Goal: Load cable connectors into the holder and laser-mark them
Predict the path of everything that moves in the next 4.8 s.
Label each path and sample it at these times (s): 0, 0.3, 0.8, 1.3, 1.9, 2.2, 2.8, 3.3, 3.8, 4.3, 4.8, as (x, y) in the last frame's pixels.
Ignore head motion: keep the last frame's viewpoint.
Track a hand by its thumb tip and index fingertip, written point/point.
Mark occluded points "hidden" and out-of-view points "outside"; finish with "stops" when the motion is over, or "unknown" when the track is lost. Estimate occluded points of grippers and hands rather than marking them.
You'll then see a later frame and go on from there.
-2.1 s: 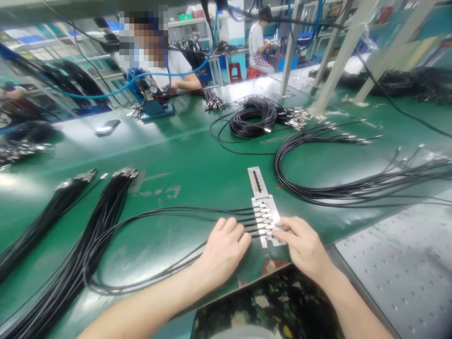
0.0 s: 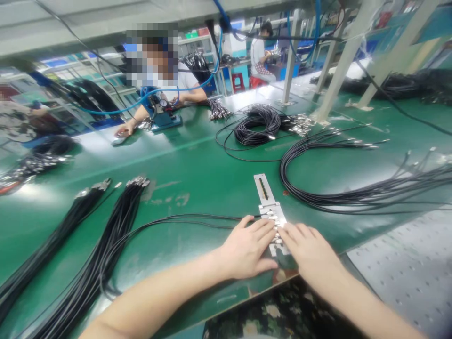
small bunch of black cables with connectors: (154, 222) (152, 225) (151, 226) (151, 226) (173, 216) (185, 212) (187, 211) (171, 221) (168, 223) (179, 217) (174, 223)
left hand: (280, 264)/(280, 230) (287, 281)/(282, 230) (294, 285)/(280, 232) (271, 242)/(264, 231) (260, 233)/(256, 238) (260, 232)/(259, 240) (261, 233)/(261, 240) (262, 233)/(263, 237) (261, 240)/(257, 244) (266, 239)/(265, 246) (273, 242)/(276, 240)
right hand: (298, 244)/(278, 233) (293, 206)/(274, 197) (257, 180)/(255, 173) (290, 221)/(278, 208) (278, 245)/(277, 227) (278, 245)/(280, 227) (275, 246)/(280, 227) (281, 244)/(280, 228) (286, 250)/(282, 235) stops

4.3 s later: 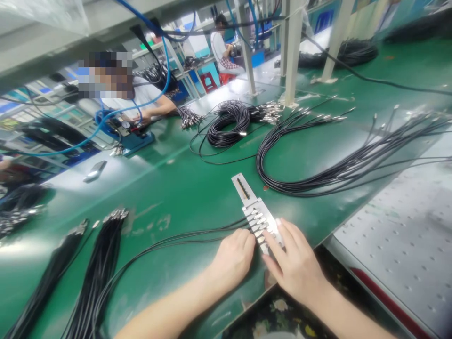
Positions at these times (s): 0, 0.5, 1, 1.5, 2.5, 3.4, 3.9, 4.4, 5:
metal cover plate with long slot: (243, 189) (243, 189) (243, 189) (244, 190) (261, 227) (243, 187) stops
small bunch of black cables with connectors: (149, 249) (143, 257) (141, 257) (139, 258) (127, 273) (139, 256) (152, 245) (153, 244) (143, 257)
left hand: (251, 243)/(252, 249) (258, 244)/(261, 241) (273, 265)/(273, 235) (285, 274)/(273, 233) (274, 256)/(272, 235) (249, 240)/(250, 246) (250, 242)/(255, 249) (250, 242)/(256, 248) (262, 238)/(265, 222)
right hand: (268, 252)/(265, 233) (269, 250)/(266, 233) (285, 231)/(271, 219) (235, 186)/(233, 183) (258, 220)/(258, 223) (263, 205)/(253, 198) (269, 249)/(267, 229) stops

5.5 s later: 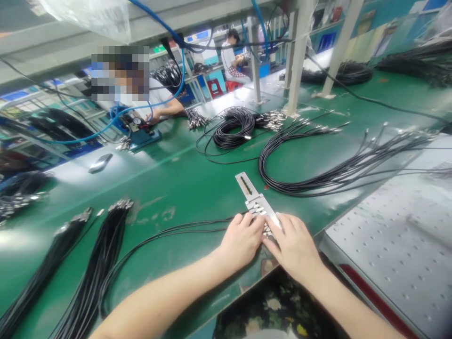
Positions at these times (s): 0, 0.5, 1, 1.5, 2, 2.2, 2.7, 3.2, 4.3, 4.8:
slotted metal connector holder: (263, 213) (261, 211) (266, 216) (266, 216) (264, 220) (264, 222) (265, 222) (413, 253) outside outside
metal cover plate with long slot: (246, 185) (246, 185) (245, 186) (245, 183) (265, 215) (264, 216) (266, 217) (416, 249) outside outside
small bunch of black cables with connectors: (152, 237) (150, 238) (150, 237) (149, 240) (146, 244) (145, 247) (141, 247) (238, 216) (374, 273) (397, 287)
left hand: (260, 233)/(263, 224) (259, 233)/(265, 221) (266, 233)/(264, 225) (269, 238)/(263, 229) (272, 245)/(265, 227) (265, 250)/(261, 225) (256, 205)/(260, 202) (387, 235)/(385, 226) (407, 250)/(407, 249) (401, 248)/(410, 252)
right hand: (267, 236)/(267, 217) (264, 231)/(270, 222) (241, 177)/(241, 176) (237, 170)/(240, 171) (275, 224)/(269, 223) (280, 235)/(274, 231) (267, 236)/(275, 235) (425, 282)/(441, 285) outside outside

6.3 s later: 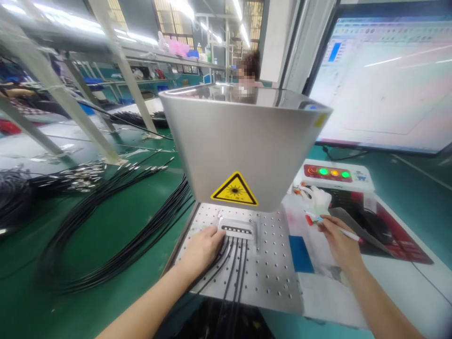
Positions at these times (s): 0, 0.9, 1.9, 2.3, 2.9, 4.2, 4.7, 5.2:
white marker pen with red end: (335, 227) (358, 221) (379, 275) (346, 251) (344, 256) (339, 268) (286, 240) (246, 220)
white work glove with green cuff: (317, 202) (317, 202) (303, 258) (297, 250) (299, 249) (316, 265) (319, 209) (319, 209)
left hand: (217, 236)/(223, 236) (216, 237)/(222, 230) (304, 234)/(297, 228) (304, 233)/(297, 230) (309, 237)/(301, 227) (320, 248)/(308, 238) (216, 238)/(220, 239) (219, 236)/(219, 239)
right hand: (324, 218)/(322, 215) (345, 213)/(343, 212) (352, 263)/(348, 259) (332, 241)/(328, 241) (329, 246)/(325, 244) (314, 252)/(316, 238) unknown

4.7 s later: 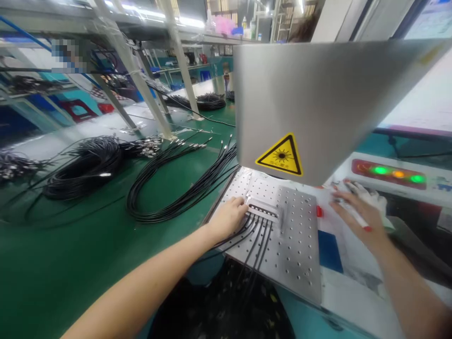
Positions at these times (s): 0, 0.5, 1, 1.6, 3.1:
small bunch of black cables with connectors: (249, 244) (248, 244) (248, 244) (248, 244) (247, 254)
white marker pen with red end: (317, 231) (276, 203) (270, 203) (293, 207) (322, 225)
left hand: (243, 213)/(247, 215) (246, 213)/(246, 216) (248, 212)/(247, 214) (246, 212)/(248, 213) (244, 212)/(247, 205)

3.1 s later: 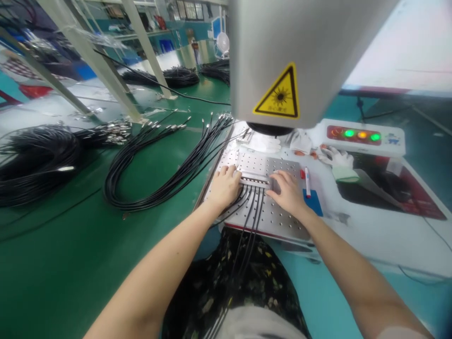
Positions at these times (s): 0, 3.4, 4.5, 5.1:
slotted metal connector holder: (254, 182) (255, 180) (263, 166) (240, 181)
metal cover plate with long slot: (254, 179) (255, 178) (263, 163) (240, 179)
small bunch of black cables with connectors: (246, 218) (242, 211) (192, 232) (229, 215)
right hand: (269, 189)/(268, 178) (296, 191)/(295, 180) (263, 169)/(262, 153) (253, 191)/(249, 186)

